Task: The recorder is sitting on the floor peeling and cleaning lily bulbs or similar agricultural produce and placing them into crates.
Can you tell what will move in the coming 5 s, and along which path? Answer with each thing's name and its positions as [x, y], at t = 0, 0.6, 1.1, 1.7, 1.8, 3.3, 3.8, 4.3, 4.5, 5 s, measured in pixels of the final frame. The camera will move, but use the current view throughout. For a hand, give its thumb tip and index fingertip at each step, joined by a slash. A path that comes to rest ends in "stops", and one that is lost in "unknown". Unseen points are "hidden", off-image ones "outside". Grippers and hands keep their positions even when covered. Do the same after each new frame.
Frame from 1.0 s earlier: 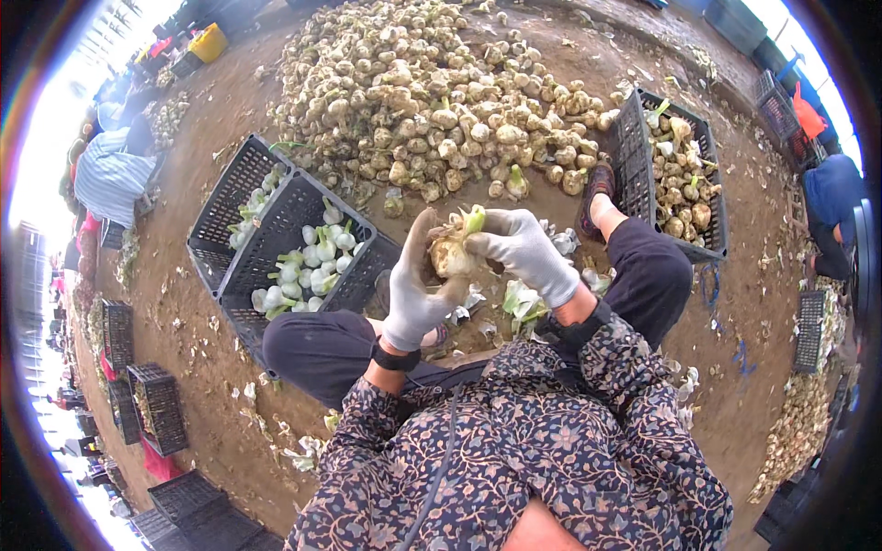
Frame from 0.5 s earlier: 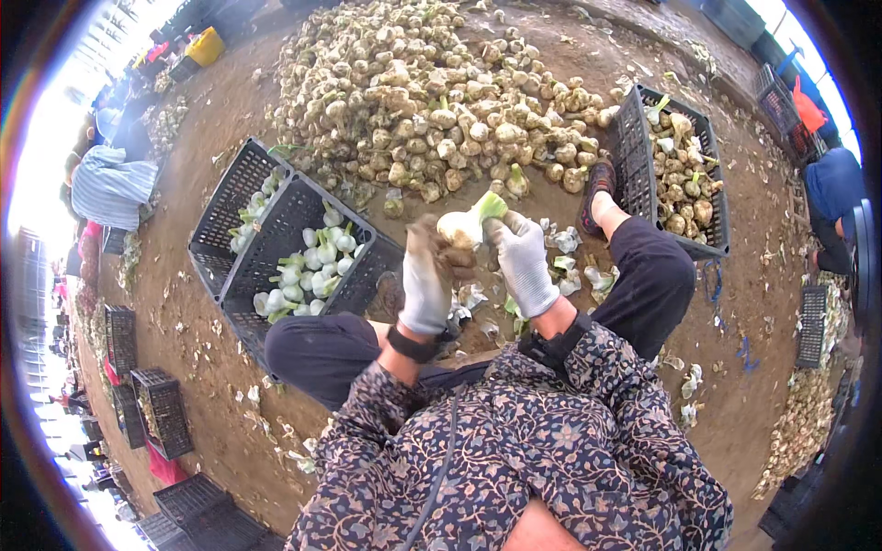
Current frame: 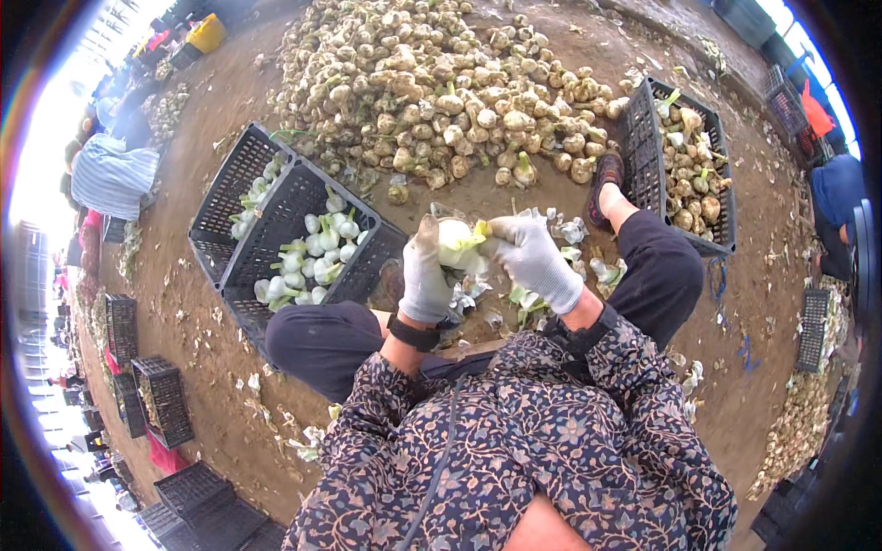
garlic bulb with thin green stem: [458, 242] [458, 209] [411, 231] [454, 246] [456, 246] hidden hidden hidden hidden hidden
garlic bulb with thick green stem: [524, 174] [524, 174] [524, 174] [524, 174] [524, 174] [517, 175] [507, 179] [431, 228] [436, 239] [437, 238]
peeled garlic skin: hidden [482, 228] [521, 232] hidden hidden hidden hidden hidden hidden hidden
left hand: [419, 215]/[457, 222] [384, 225]/[441, 205] [391, 228]/[402, 201] [472, 254]/[444, 213] [474, 256]/[445, 212] [528, 194]/[519, 161] [522, 184]/[506, 158] [450, 241]/[422, 198] [450, 254]/[424, 205] [452, 255]/[410, 194]
right hand: [480, 248]/[474, 245] [491, 227]/[479, 221] [533, 253]/[532, 225] [477, 248]/[478, 241] [477, 248]/[478, 240] [636, 111]/[622, 98] [585, 145]/[576, 120] [455, 210]/[436, 211] [452, 220]/[433, 217] [453, 222]/[444, 184]

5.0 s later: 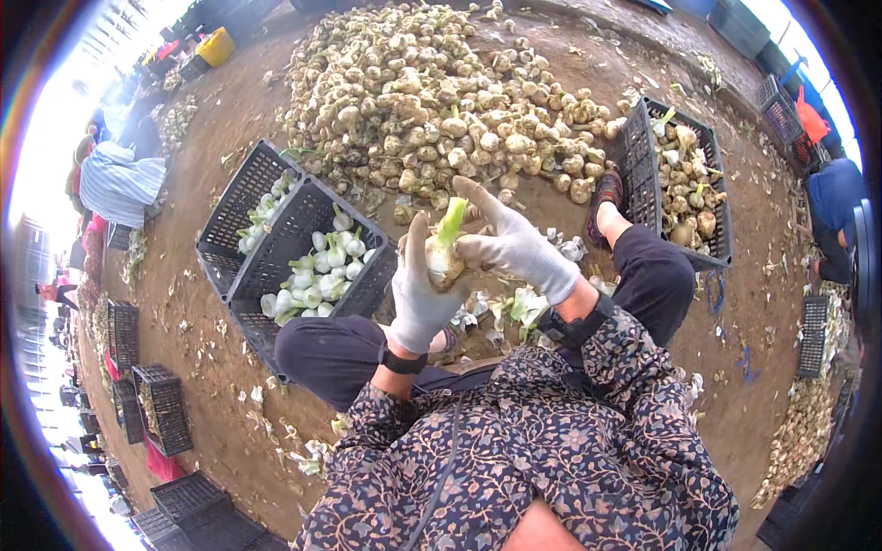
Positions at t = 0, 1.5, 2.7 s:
garlic bulb with thick green stem: [442, 256] [427, 246] [458, 302]
left hand: [457, 271]/[419, 213] [378, 238]/[453, 237] [425, 274]/[454, 234]
right hand: [459, 240]/[450, 204] [466, 241]/[453, 236] [481, 271]/[466, 254]

